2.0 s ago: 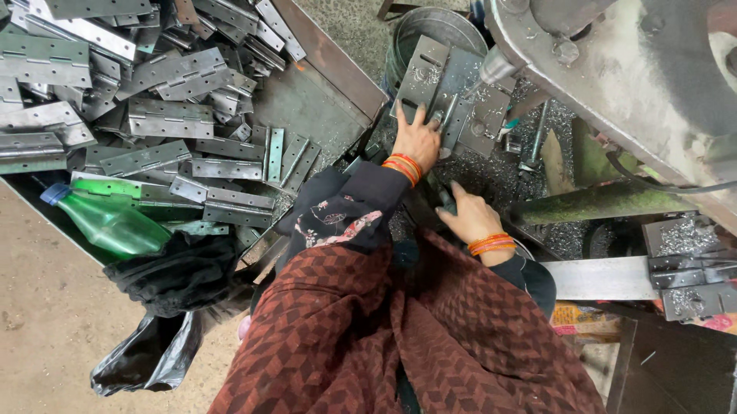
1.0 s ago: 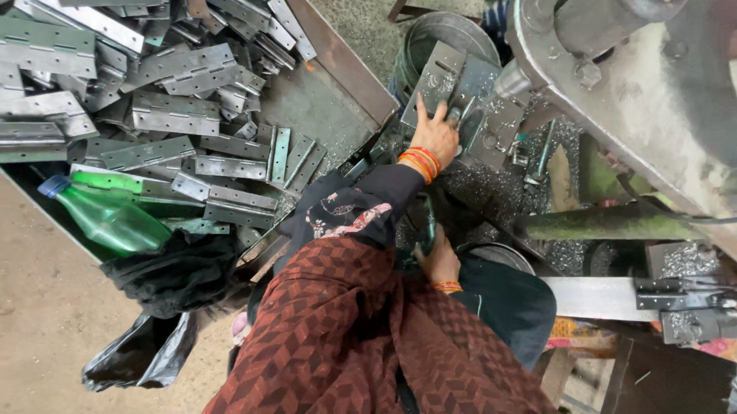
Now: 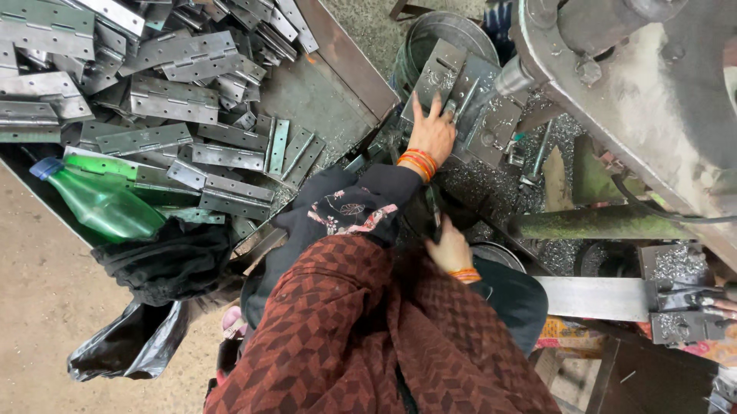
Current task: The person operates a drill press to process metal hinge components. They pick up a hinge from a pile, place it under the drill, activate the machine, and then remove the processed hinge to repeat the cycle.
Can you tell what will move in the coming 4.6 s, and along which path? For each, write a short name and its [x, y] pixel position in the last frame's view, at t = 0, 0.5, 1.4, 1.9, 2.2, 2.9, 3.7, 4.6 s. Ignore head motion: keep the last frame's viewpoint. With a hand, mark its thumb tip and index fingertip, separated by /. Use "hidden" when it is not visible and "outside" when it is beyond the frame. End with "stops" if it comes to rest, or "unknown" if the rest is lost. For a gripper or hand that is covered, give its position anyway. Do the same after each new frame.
steel butt hinge: [466, 101] [477, 95] [475, 92] [479, 88] [467, 83] hidden hidden hidden
steel butt hinge: [299, 156] [299, 156] [299, 156] [299, 156] [299, 156] [309, 149] [305, 136] [479, 89]
bent metal lever with dark grip: [435, 224] [426, 234] [443, 214] [423, 235] [430, 219] [441, 202] [439, 207] [442, 211]
left hand: [451, 130]/[447, 124] [459, 123]/[454, 121] [459, 138]/[452, 136] [460, 123]/[456, 113] [416, 116]/[411, 92] [309, 158]/[307, 148] [317, 154]/[304, 126] [450, 158]/[459, 134]
right hand: [426, 237]/[445, 210] [415, 240]/[435, 219] [435, 228]/[452, 201] [413, 244]/[434, 221] [420, 232]/[436, 211] [433, 219]/[447, 201] [429, 224]/[446, 200] [434, 226]/[450, 201]

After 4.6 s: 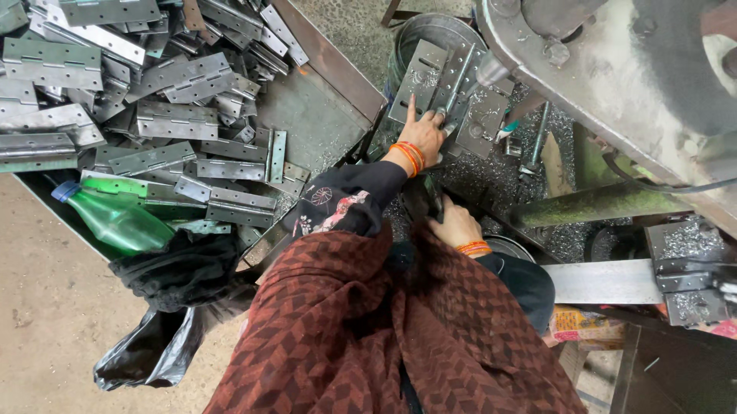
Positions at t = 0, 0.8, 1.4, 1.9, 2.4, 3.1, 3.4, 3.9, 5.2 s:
steel butt hinge: [458, 83] [456, 78] [450, 97] [448, 101] [456, 88] [460, 73] [458, 78] [460, 77] [455, 129]
bent metal lever with dark grip: [435, 205] [437, 204] [437, 205] [431, 221] [422, 223] [432, 213] [431, 210] [422, 223] [436, 200]
left hand: [438, 153]/[445, 129] [436, 128]/[430, 125] [435, 123]/[432, 120] [434, 126]/[432, 119] [441, 117]/[437, 113] [443, 107]/[440, 101] [439, 108]/[438, 100] [442, 108]/[440, 101] [437, 120]/[435, 109]
right hand: [428, 220]/[443, 194] [430, 219]/[443, 195] [428, 219]/[445, 193] [421, 230]/[439, 204] [414, 233]/[432, 211] [422, 226]/[439, 203] [425, 227]/[441, 201] [416, 235]/[435, 210] [473, 155]/[484, 145]

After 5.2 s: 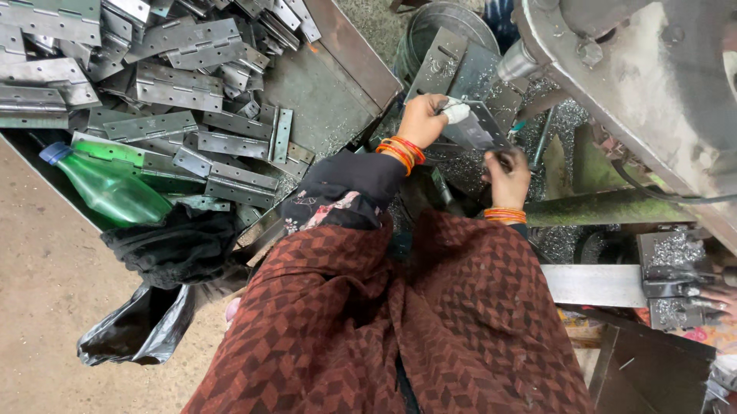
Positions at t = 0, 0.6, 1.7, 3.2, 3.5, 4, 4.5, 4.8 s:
steel butt hinge: [474, 124] [458, 111] [468, 94] [476, 75] [466, 81] hidden hidden hidden
bent metal lever with dark grip: [447, 198] [447, 198] [444, 204] [428, 220] [429, 230] [444, 218] [411, 189] hidden
left hand: [457, 114]/[456, 102] [447, 145]/[444, 121] [454, 119]/[450, 114] [458, 110]/[454, 102] [443, 125]/[443, 110] [433, 169]/[440, 146] [457, 191]/[472, 169] [469, 198]/[476, 178]
right hand: [490, 153]/[501, 144] [453, 157]/[458, 130] [436, 216]/[453, 195] [417, 230]/[436, 209] [422, 243]/[441, 219] [440, 226]/[452, 203] [414, 205]/[405, 202] [390, 222]/[397, 199]

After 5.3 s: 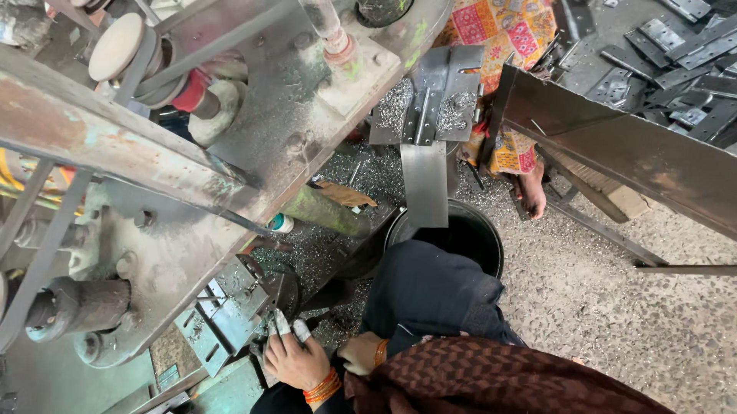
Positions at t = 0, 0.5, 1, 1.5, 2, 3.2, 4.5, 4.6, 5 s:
left hand: [300, 328]/[283, 326] [301, 329]/[284, 324] [301, 326]/[279, 317] [302, 319]/[282, 314] [303, 313]/[284, 309] unknown
right hand: [346, 368]/[344, 358] [347, 365]/[345, 356] [351, 356]/[347, 349] [352, 352]/[350, 345] [356, 339]/[352, 332] [353, 334]/[353, 332] [347, 361]/[348, 359] [343, 382]/[342, 377] [354, 400]/[348, 394]

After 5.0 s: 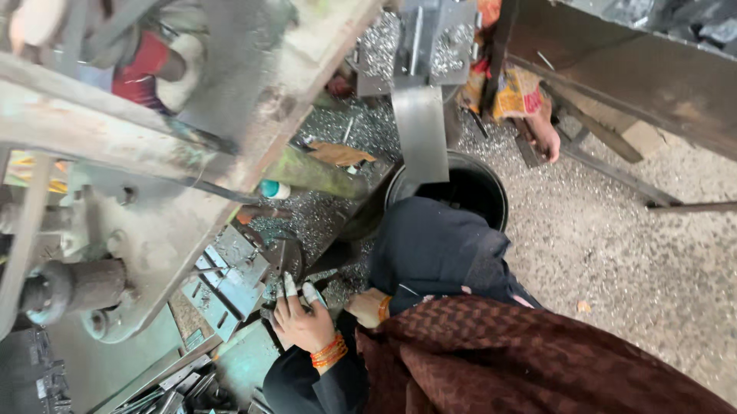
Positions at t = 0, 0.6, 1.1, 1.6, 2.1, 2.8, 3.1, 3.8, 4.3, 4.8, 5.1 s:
steel butt hinge: hidden hidden outside outside outside outside [237, 413] [227, 306] [222, 307] [213, 293] [213, 285]
folded greenish steel hinge: hidden [243, 410] [243, 410] [243, 410] [243, 410] [245, 381] [244, 371] stops
bent metal lever with dark grip: hidden [295, 310] [295, 310] [322, 331] [336, 313] [327, 320] [322, 315] [326, 319] [326, 318] [346, 315] [375, 305]
left hand: [308, 289]/[288, 283] [301, 319]/[269, 316] outside outside [286, 398]/[283, 393] [279, 377]/[268, 368] [276, 390]/[259, 379] [297, 266]/[286, 256] [326, 282]/[310, 266] [310, 271]/[304, 255] [311, 269]/[312, 254]
right hand: [356, 316]/[352, 312] [359, 284]/[354, 273] [343, 294]/[326, 282] [332, 319]/[322, 309] [348, 307]/[337, 296] [341, 314]/[332, 303] [336, 310]/[327, 300] [340, 312]/[331, 302] [342, 313]/[331, 301] [365, 320]/[345, 282] [399, 317]/[376, 280]

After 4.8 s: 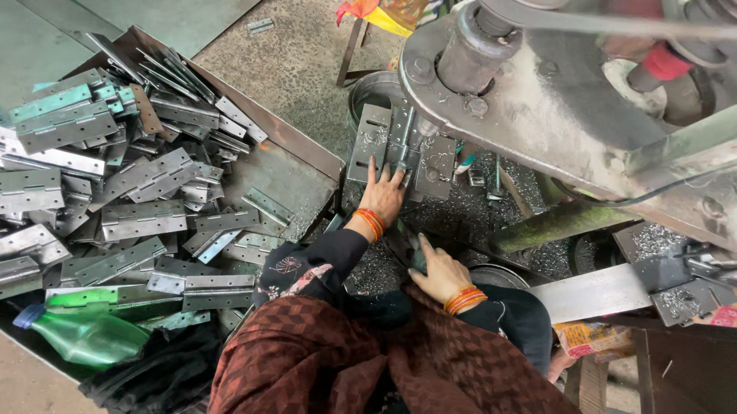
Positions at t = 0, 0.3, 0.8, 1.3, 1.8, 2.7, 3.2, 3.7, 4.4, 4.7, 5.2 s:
steel butt hinge: [404, 140] [403, 132] [404, 129] [404, 129] [406, 127] [400, 125] [400, 145] [398, 137] [403, 136] [404, 120] [407, 121]
bent metal lever with dark grip: [416, 258] [422, 270] [432, 262] [428, 272] [430, 253] [418, 271] [422, 261] [424, 261] [416, 273] [427, 247] [417, 269]
left hand: [398, 193]/[404, 176] [398, 193]/[408, 183] [402, 188]/[414, 181] [402, 190]/[417, 184] [400, 194]/[422, 185] [405, 171]/[399, 165] [401, 171]/[398, 168] [405, 171]/[402, 160] [402, 173]/[401, 160] [407, 158]/[405, 151] [406, 155]/[407, 140]
right hand: [411, 273]/[423, 232] [416, 293]/[427, 252] [432, 282]/[444, 244] [424, 292]/[440, 254] [427, 269]/[441, 236] [409, 297]/[432, 261] [420, 278]/[434, 243] [420, 285]/[433, 246] [417, 299]/[425, 257] [417, 269]/[436, 232] [409, 293]/[427, 254]

